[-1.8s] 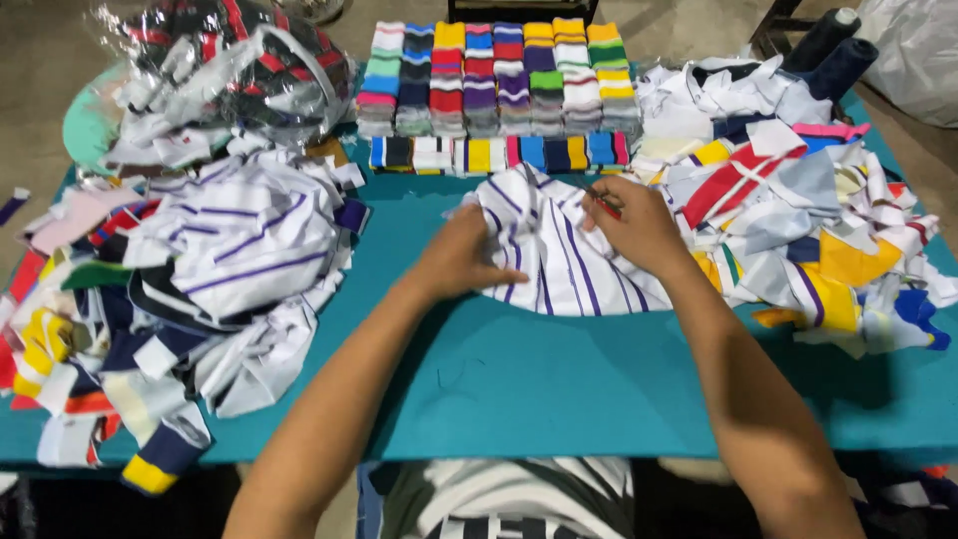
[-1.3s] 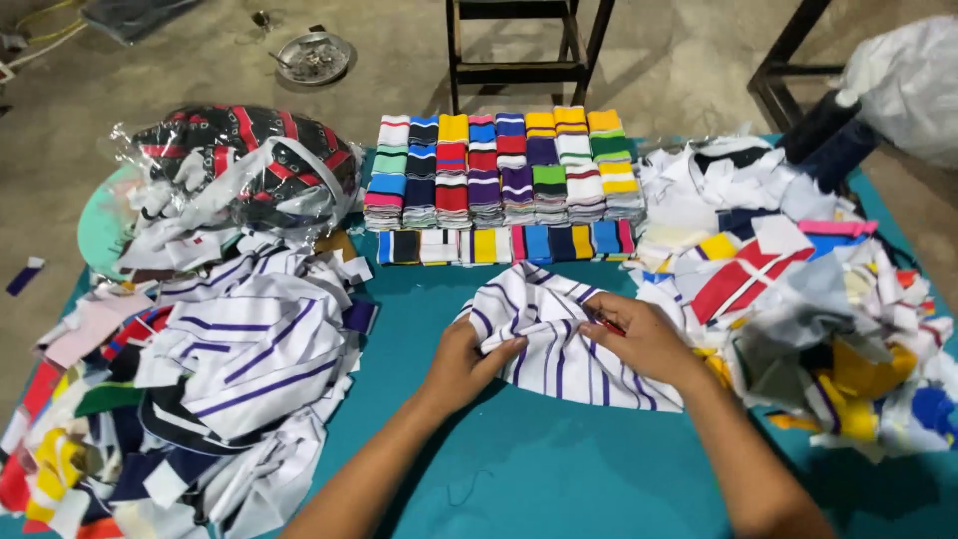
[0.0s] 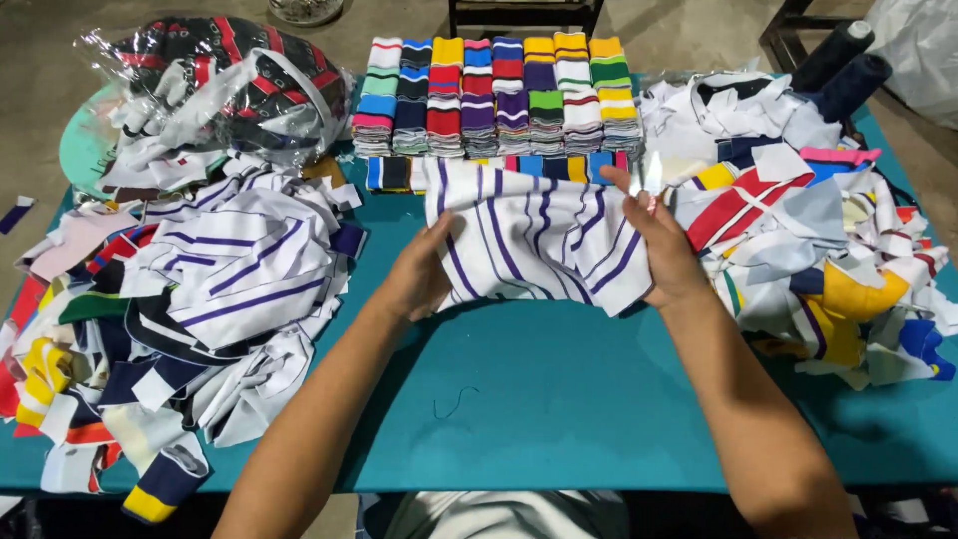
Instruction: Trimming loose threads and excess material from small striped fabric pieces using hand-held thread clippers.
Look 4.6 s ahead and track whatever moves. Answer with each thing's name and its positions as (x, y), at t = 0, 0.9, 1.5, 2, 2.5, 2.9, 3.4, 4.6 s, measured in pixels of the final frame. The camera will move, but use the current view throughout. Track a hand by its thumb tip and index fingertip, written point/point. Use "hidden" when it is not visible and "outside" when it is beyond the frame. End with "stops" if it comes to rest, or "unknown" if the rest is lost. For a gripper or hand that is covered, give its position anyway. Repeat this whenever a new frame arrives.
white fabric piece with purple stripes: (536, 237) (528, 253) (523, 263) (533, 262) (513, 263) (515, 266) (520, 264) (511, 257)
red-handled thread clippers: (650, 195) (625, 225) (657, 194) (657, 200) (604, 246) (596, 237) (605, 207) (536, 275)
left hand: (468, 219)/(491, 217) (492, 274)/(479, 234) (477, 234)/(499, 246) (491, 254)/(501, 246) (460, 208)/(446, 237) (485, 245)/(483, 242) (501, 252)/(474, 179) (513, 263)/(483, 192)
right hand: (613, 209)/(601, 178) (578, 240)/(573, 207) (615, 201)/(614, 169) (615, 203)/(641, 170) (594, 258)/(590, 234) (575, 257)/(583, 221) (594, 213)/(600, 197) (546, 258)/(528, 298)

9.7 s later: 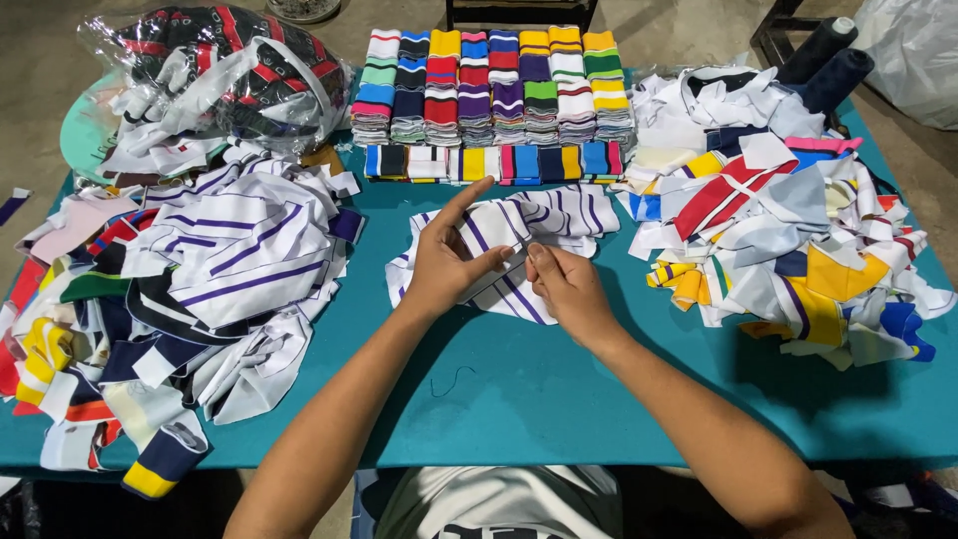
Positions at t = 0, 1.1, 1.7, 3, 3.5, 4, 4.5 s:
left hand: (509, 252)/(486, 172) (513, 258)/(499, 177) (516, 262)/(504, 179) (524, 266)/(509, 184) (524, 268)/(510, 185) (527, 272)/(514, 188) (526, 278)/(519, 189)

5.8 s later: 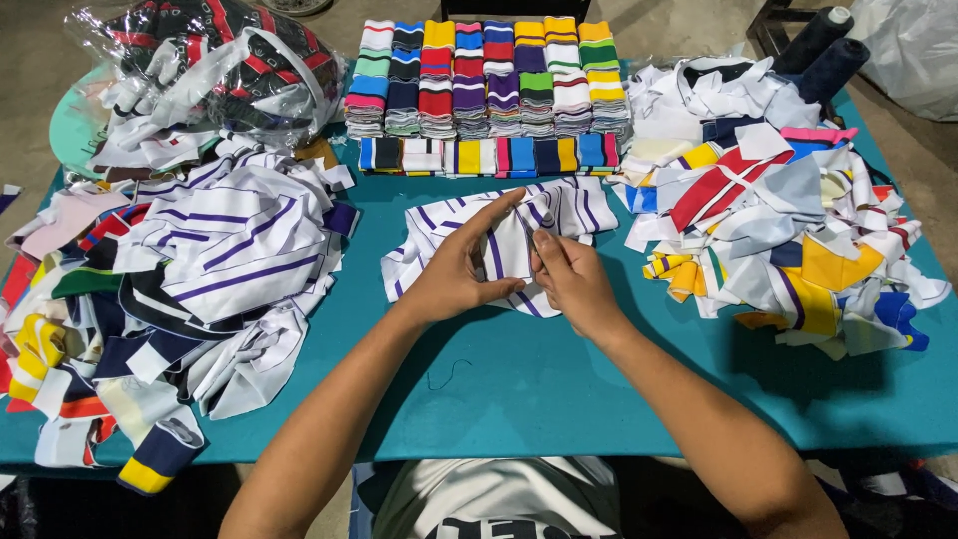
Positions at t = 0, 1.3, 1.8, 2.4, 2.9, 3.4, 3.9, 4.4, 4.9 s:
white fabric piece with purple stripes: (504, 241) (505, 244) (506, 241) (508, 240) (500, 212) (514, 230) stops
red-handled thread clippers: hidden hidden hidden (588, 216) (636, 111) (647, 172) (568, 206) (570, 223) (560, 236)
left hand: (522, 289)/(523, 188) (524, 284)/(524, 189) (523, 284)/(526, 190) (450, 208)/(446, 172) (448, 142)/(442, 105) (482, 217)/(471, 175) (500, 222)/(448, 218) (506, 210)/(499, 223) (514, 224)/(504, 237)
right hand: (539, 231)/(533, 271) (540, 233)/(533, 275) (540, 231)/(533, 272) (574, 225)/(580, 205) (619, 109)/(613, 119) (635, 185)/(628, 168) (565, 222)/(570, 216) (572, 207)/(548, 230) (561, 224)/(540, 240)

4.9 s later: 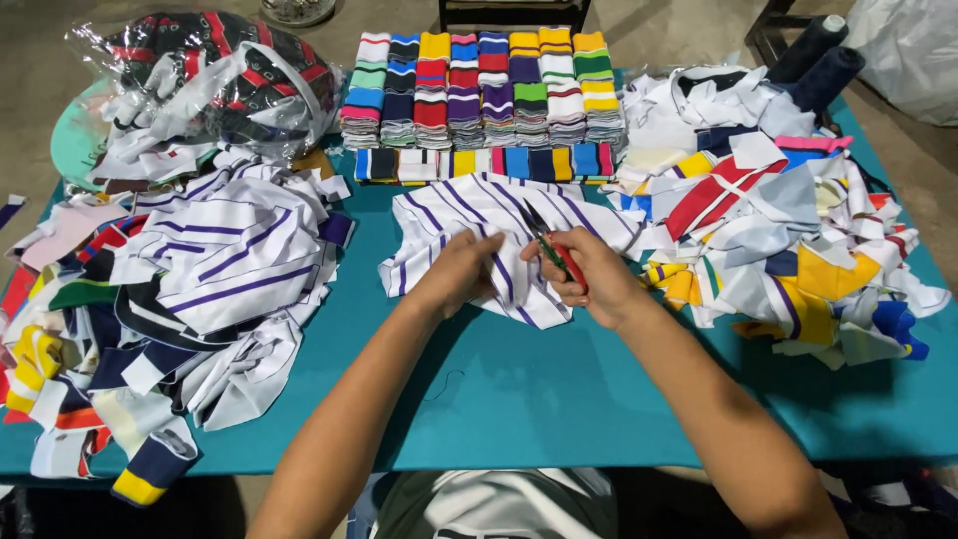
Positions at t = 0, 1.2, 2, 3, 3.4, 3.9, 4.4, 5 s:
red-handled thread clippers: (552, 247) (528, 265) (516, 277) (531, 268) stops
left hand: (507, 235)/(497, 248) (508, 236)/(484, 196) (488, 230)/(457, 189) (511, 244)/(431, 171) (511, 242)/(425, 170) (519, 242)/(433, 160) stops
right hand: (553, 235)/(532, 251) (530, 260)/(513, 281) (520, 264)/(518, 299) (532, 256)/(530, 287) (531, 258)/(526, 283) (531, 255)/(528, 286) (530, 257)/(539, 291) (528, 252)/(541, 292)

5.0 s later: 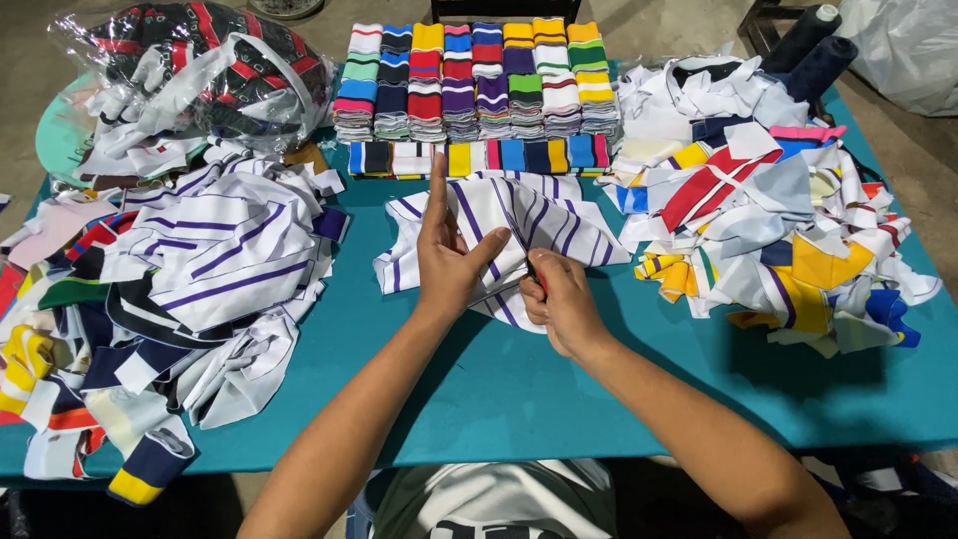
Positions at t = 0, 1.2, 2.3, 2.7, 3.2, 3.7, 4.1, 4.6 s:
red-handled thread clippers: (533, 269) (513, 208) (507, 224) (508, 224) (512, 225) stops
left hand: (508, 231)/(432, 152) (490, 194)/(435, 129) (497, 221)/(447, 153) (500, 223)/(450, 152) (499, 225)/(451, 150) (507, 231)/(461, 154) stops
right hand: (527, 247)/(540, 287) (504, 189)/(518, 227) (507, 214)/(515, 247) (509, 215)/(515, 246) (509, 214)/(514, 244) (511, 210)/(514, 240) stops

